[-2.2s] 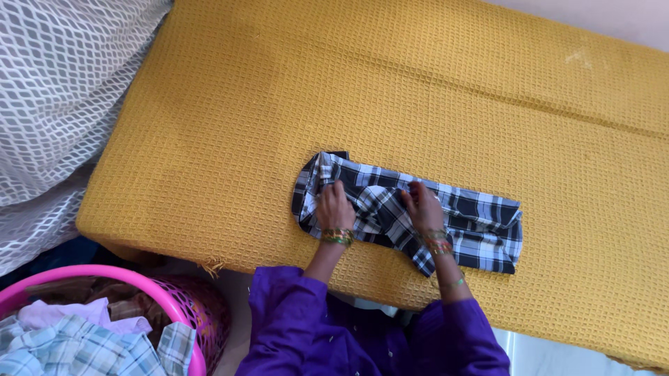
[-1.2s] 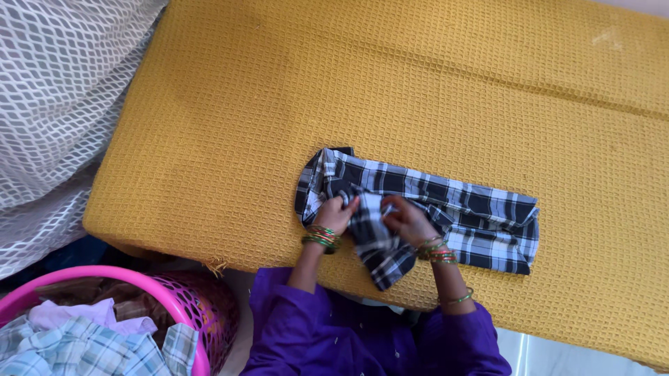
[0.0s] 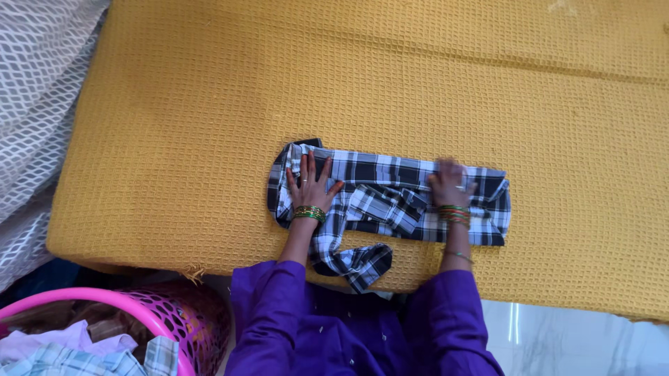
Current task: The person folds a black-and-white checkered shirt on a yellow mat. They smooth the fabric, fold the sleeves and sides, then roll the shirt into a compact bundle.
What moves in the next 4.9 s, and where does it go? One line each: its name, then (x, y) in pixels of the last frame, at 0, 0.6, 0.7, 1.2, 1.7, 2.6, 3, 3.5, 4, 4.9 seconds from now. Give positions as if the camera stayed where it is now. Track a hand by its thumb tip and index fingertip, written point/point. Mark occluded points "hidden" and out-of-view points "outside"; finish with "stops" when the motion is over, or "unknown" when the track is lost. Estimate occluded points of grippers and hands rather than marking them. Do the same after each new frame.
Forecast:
left hand: (341, 182)/(328, 157) (332, 180)/(326, 169) (339, 185)/(334, 175) (354, 228)/(351, 191) (316, 173)/(312, 188) (314, 193)/(297, 193) (302, 186)/(296, 186) (314, 171)/(299, 172) (306, 162)/(299, 163) (357, 191)/(339, 163)
right hand: (427, 176)/(443, 157) (390, 240)/(387, 210) (373, 269)/(365, 245) (363, 272)/(353, 254) (372, 120)/(368, 114) (344, 196)/(353, 199) (342, 206)/(354, 209) (354, 187)/(359, 190) (348, 179)/(356, 185) (322, 114)/(333, 80)

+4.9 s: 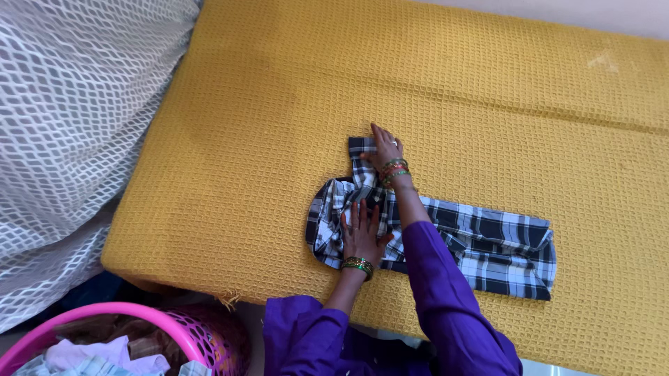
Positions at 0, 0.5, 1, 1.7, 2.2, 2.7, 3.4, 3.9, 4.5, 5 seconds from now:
left hand: (393, 233)/(375, 204) (393, 230)/(377, 203) (393, 230)/(379, 203) (394, 228)/(376, 201) (351, 210)/(351, 203) (358, 195)/(350, 197) (352, 188)/(344, 190) (384, 204)/(378, 190) (400, 225)/(396, 208) (400, 222)/(403, 219)
right hand: (359, 154)/(372, 123) (382, 119)/(392, 119) (363, 169)/(365, 156) (385, 194)/(384, 187) (374, 256)/(364, 238) (375, 233)/(382, 221) (396, 192)/(403, 196) (404, 203)/(408, 196) (492, 243)/(508, 225) (491, 233)/(490, 232)

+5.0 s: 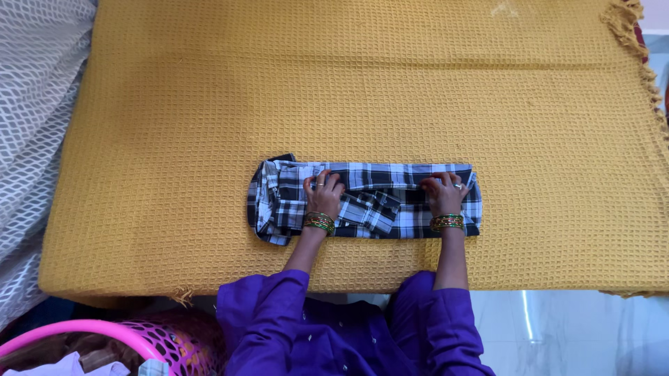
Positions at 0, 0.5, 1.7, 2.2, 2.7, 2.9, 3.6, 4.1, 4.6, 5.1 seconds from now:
black-and-white checkered shirt: (365, 201) (362, 201) (362, 197) (361, 197) (363, 198) (364, 201) (365, 203) (363, 201) (381, 199) (331, 190)
left hand: (339, 191)/(341, 188) (367, 213)/(364, 192) (369, 213)/(368, 187) (369, 213)/(368, 187) (402, 201)/(393, 188) (440, 196)/(444, 180) (446, 207)/(449, 192) (449, 220)/(448, 199) (403, 194)/(388, 174) (355, 193)/(361, 180)
right hand: (424, 187)/(423, 186) (364, 184)/(367, 166) (471, 160)/(483, 157) (455, 176)/(469, 180) (457, 181)/(476, 178) (477, 174)/(480, 177) (486, 167)/(496, 168) (451, 198)/(482, 196) (462, 181)/(466, 167) (331, 172)/(339, 159)

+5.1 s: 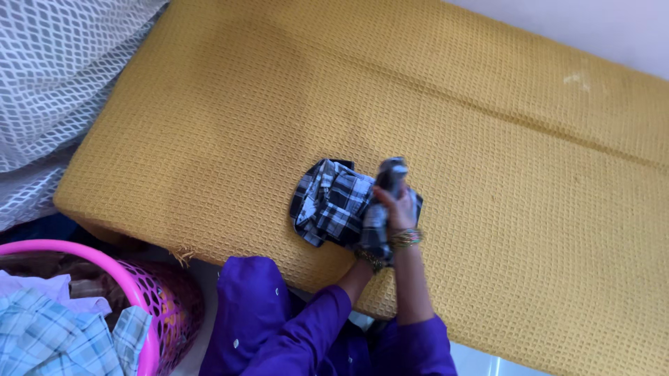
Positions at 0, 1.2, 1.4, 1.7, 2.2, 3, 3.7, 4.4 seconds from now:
black-and-white checkered shirt: (368, 209) (406, 229) (409, 231) stops
left hand: (391, 220)/(399, 208) (414, 224)/(420, 219) (416, 222)/(424, 211) (380, 216)/(382, 208) (377, 228)/(369, 213) (383, 226)/(381, 210) (372, 226)/(371, 199) (367, 224)/(372, 200)
right hand: (376, 192)/(387, 181) (425, 248)/(439, 243) (419, 249)/(433, 241) (403, 241)/(413, 233) (398, 229)/(399, 220) (412, 240)/(426, 226) (410, 243)/(420, 232) (436, 252)/(430, 244)

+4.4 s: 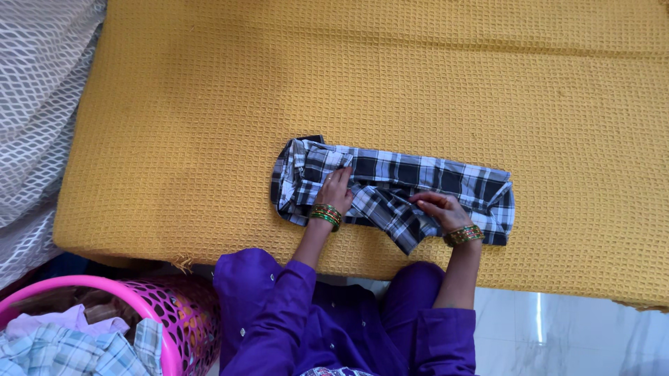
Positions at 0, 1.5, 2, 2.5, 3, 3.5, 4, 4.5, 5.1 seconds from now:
left hand: (349, 191)/(348, 167) (330, 193)/(336, 180) (327, 195)/(320, 181) (343, 202)/(343, 168) (352, 194)/(354, 171) (380, 182)/(374, 162) (382, 187)/(374, 164) (381, 186)/(373, 166) (404, 194)/(401, 184)
right hand: (419, 205)/(412, 198) (371, 193)/(368, 180) (364, 130)/(368, 125) (374, 197)/(361, 189) (411, 180)/(411, 166) (474, 202)/(522, 208) (473, 215)/(495, 211) (493, 214)/(508, 200) (455, 199)/(462, 194)

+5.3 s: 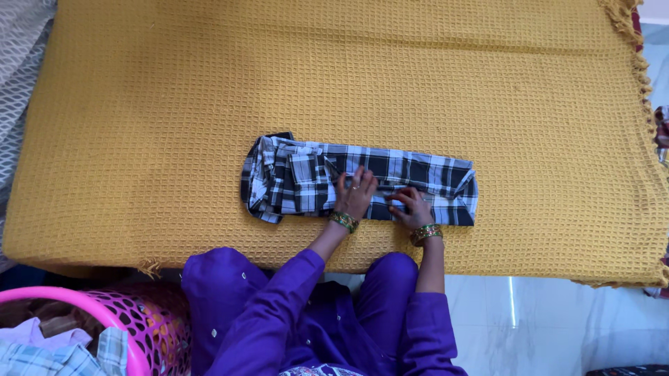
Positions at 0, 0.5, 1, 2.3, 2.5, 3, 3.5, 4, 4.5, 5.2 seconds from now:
left hand: (368, 191)/(375, 179) (375, 213)/(387, 199) (278, 188)/(244, 180) (265, 186)/(259, 182) (266, 188)/(260, 182) (276, 180)/(259, 184) (267, 144)/(261, 145) (270, 141)/(258, 146) (259, 140)/(255, 143) (261, 153)/(251, 146)
right hand: (390, 210)/(390, 197) (463, 198)/(473, 194) (444, 176)/(474, 181) (355, 184)/(356, 181) (352, 180)/(357, 179) (326, 199)/(344, 181) (326, 201)/(342, 183) (444, 170)/(458, 174) (459, 171)/(474, 183) (457, 165)/(474, 166)

